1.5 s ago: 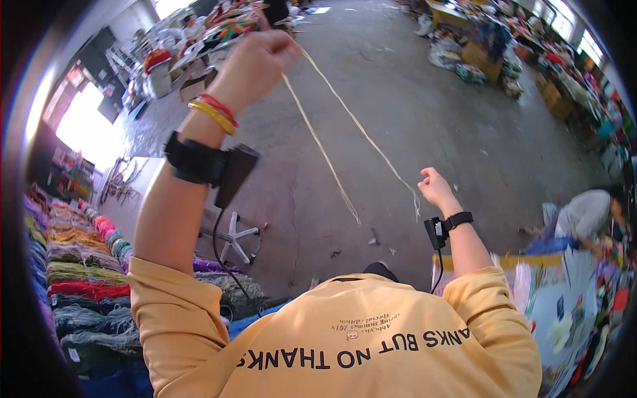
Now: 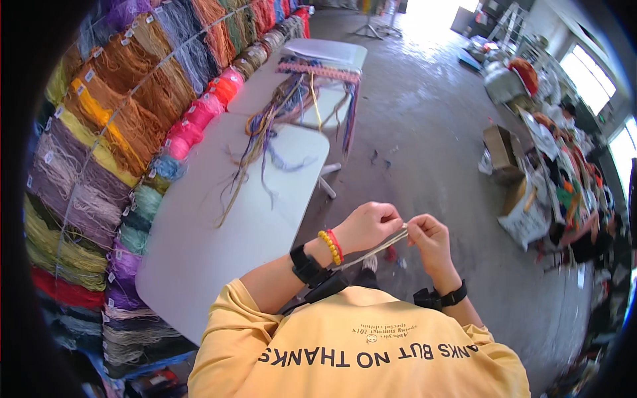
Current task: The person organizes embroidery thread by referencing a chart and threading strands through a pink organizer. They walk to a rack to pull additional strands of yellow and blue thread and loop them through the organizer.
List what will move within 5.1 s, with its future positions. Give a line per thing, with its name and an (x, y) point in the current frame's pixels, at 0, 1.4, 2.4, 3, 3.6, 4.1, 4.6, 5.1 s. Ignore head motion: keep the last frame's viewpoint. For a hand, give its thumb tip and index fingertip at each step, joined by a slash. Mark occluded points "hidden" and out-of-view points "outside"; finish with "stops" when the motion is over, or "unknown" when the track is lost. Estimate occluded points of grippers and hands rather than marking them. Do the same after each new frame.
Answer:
pale yellow thread strand: (392, 239) (298, 101) (300, 96) (285, 131) (282, 127) (270, 146) stops
left hand: (401, 223)/(396, 224) (311, 84)/(311, 85) (309, 73)/(310, 71) (275, 108)/(284, 110) (289, 101)/(284, 105) (312, 89)/(315, 95) stops
right hand: (409, 225)/(407, 227) (308, 79)/(308, 83) (312, 78)/(309, 78) (321, 84)/(311, 73) (325, 76)/(316, 69) (352, 62)/(347, 62) (354, 68)/(347, 68) (356, 66)/(348, 65)

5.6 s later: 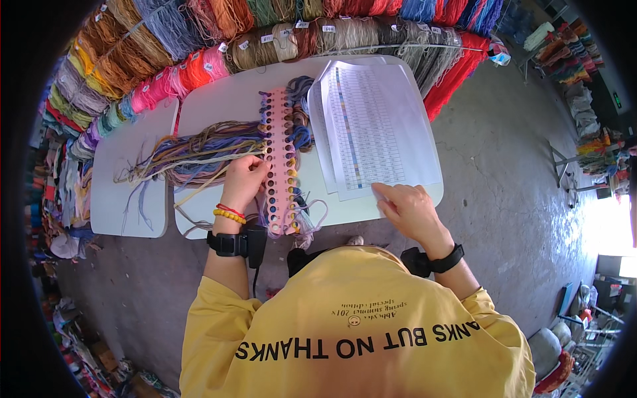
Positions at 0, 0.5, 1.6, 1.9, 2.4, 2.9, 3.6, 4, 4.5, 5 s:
right hand: (384, 204)/(380, 190) (384, 204)/(379, 190) (241, 224)/(239, 213) (212, 219)/(210, 207) (196, 200)/(194, 188) (146, 163)/(148, 158) (82, 123)/(85, 119) outside outside outside

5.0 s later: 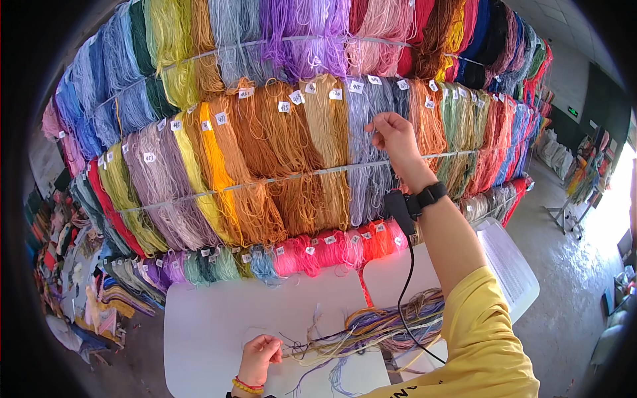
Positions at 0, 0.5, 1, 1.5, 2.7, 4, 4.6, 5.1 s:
light gray-blue thread strand: (369, 126) (370, 119) (369, 124) (371, 124) (367, 124) (505, 397) (578, 341) (591, 283)
left hand: (276, 343)/(280, 345) (283, 341)/(286, 344) (285, 343)/(288, 346) (286, 343)/(288, 346) (366, 107)/(368, 83) (427, 149)/(438, 125) (577, 342)/(570, 347) (607, 290)/(601, 298)
right hand: (375, 120)/(371, 123) (372, 123)/(370, 125) (365, 127)/(370, 128) (370, 126)/(368, 129) (372, 124)/(366, 129) outside (580, 344)/(577, 344) (567, 326)/(563, 325)

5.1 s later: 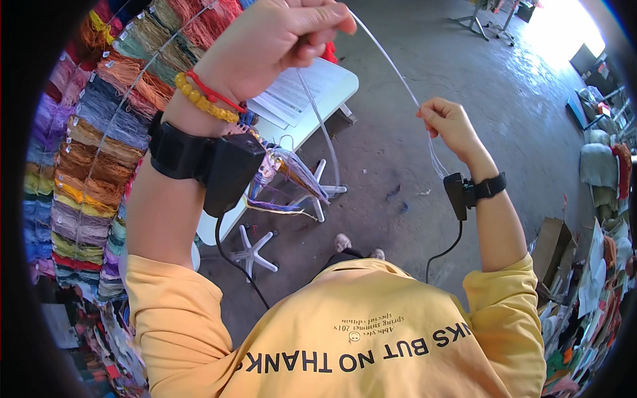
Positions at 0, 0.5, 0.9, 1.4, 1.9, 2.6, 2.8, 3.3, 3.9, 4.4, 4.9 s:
pink thread organizer: (265, 171) (265, 171) (265, 171) (265, 171) (209, 135) (222, 131) (227, 139) (234, 144) stops
light gray-blue thread strand: (364, 28) (280, 91) (240, 128) (238, 155) (234, 143) (232, 140) (236, 147) (234, 147) (232, 155) (259, 164) (255, 164)
left hand: (345, 9)/(351, 31) (287, 97)/(290, 104) (250, 136)/(255, 142) (247, 159)/(254, 164) (241, 153)/(246, 153) (242, 146)/(247, 147) (235, 157)/(238, 159) (234, 161)/(236, 162) (231, 155)/(244, 151) (230, 157)/(241, 153) (238, 155)/(247, 153)
right hand: (420, 114)/(415, 116) (298, 108)/(293, 86) (261, 139)/(256, 130) (258, 166)/(247, 158) (249, 138)/(251, 137) (245, 141)/(245, 140) (253, 146)/(253, 143) (254, 147)/(254, 141) (249, 163)/(249, 159) (329, 181)/(327, 180) (285, 137)/(288, 133)

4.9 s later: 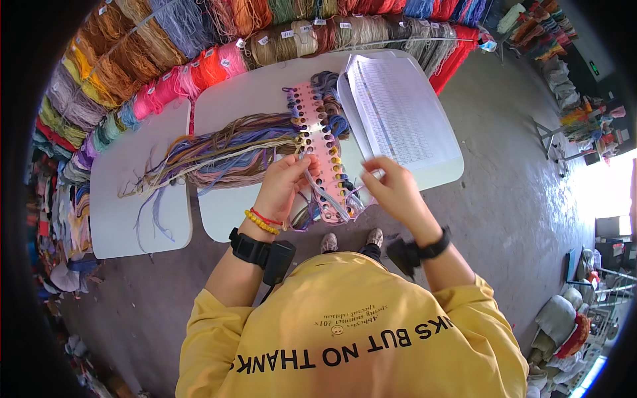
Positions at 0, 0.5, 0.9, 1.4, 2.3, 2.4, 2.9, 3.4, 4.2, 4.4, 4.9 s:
pink thread organizer: (320, 151) (313, 151) (298, 142) (300, 145) (294, 146) (301, 142) (279, 134) (309, 108) (296, 138) (298, 135) (291, 129)
light gray-blue thread strand: (326, 198) (320, 203) (265, 168) (200, 197) (180, 220) stops
left hand: (305, 158)/(315, 160) (305, 167)/(314, 165) (231, 169)/(247, 174) (115, 234)/(120, 241) (279, 172)/(284, 176) (259, 181)/(265, 186) (271, 208)/(265, 181) (191, 283)/(193, 280) (296, 165)/(300, 165) (299, 159)/(299, 161) (257, 199)/(253, 190)
right hand: (368, 178)/(370, 169) (322, 157)/(329, 163) (316, 157)/(323, 166) (320, 156)/(324, 164) (314, 161)/(321, 168) (317, 156)/(323, 165) (296, 146)/(299, 155) (318, 111)/(316, 122) (375, 137)/(383, 118) (402, 158)/(412, 134) (397, 154)/(397, 141)

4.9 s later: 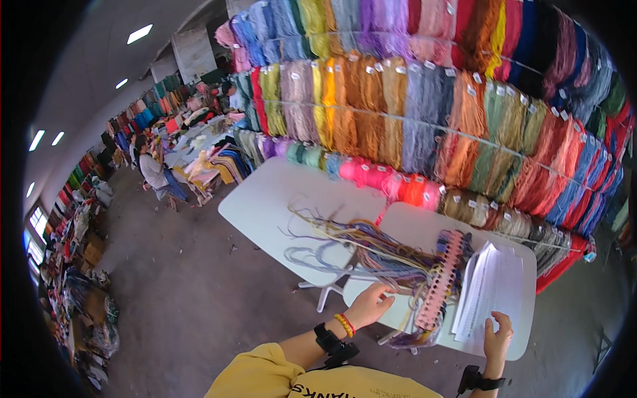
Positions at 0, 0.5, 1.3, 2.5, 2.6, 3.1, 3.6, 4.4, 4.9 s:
dark blue thread strand: hidden hidden hidden (275, 13) (276, 13) (273, 18) (265, 30) stops
left hand: (393, 299)/(393, 292) (257, 258)/(261, 256) (195, 200)/(197, 200) (216, 130)/(219, 131) (217, 126)/(220, 127) (236, 65)/(239, 65) (260, 28)/(265, 26) (265, 29)/(269, 28) (259, 25)/(264, 24)
right hand: (489, 323)/(494, 315) (355, 221)/(359, 215) (225, 87)/(228, 83) (273, 14)/(278, 10) (273, 15)/(278, 11) (271, 20)/(277, 20) (264, 29)/(268, 30) stops

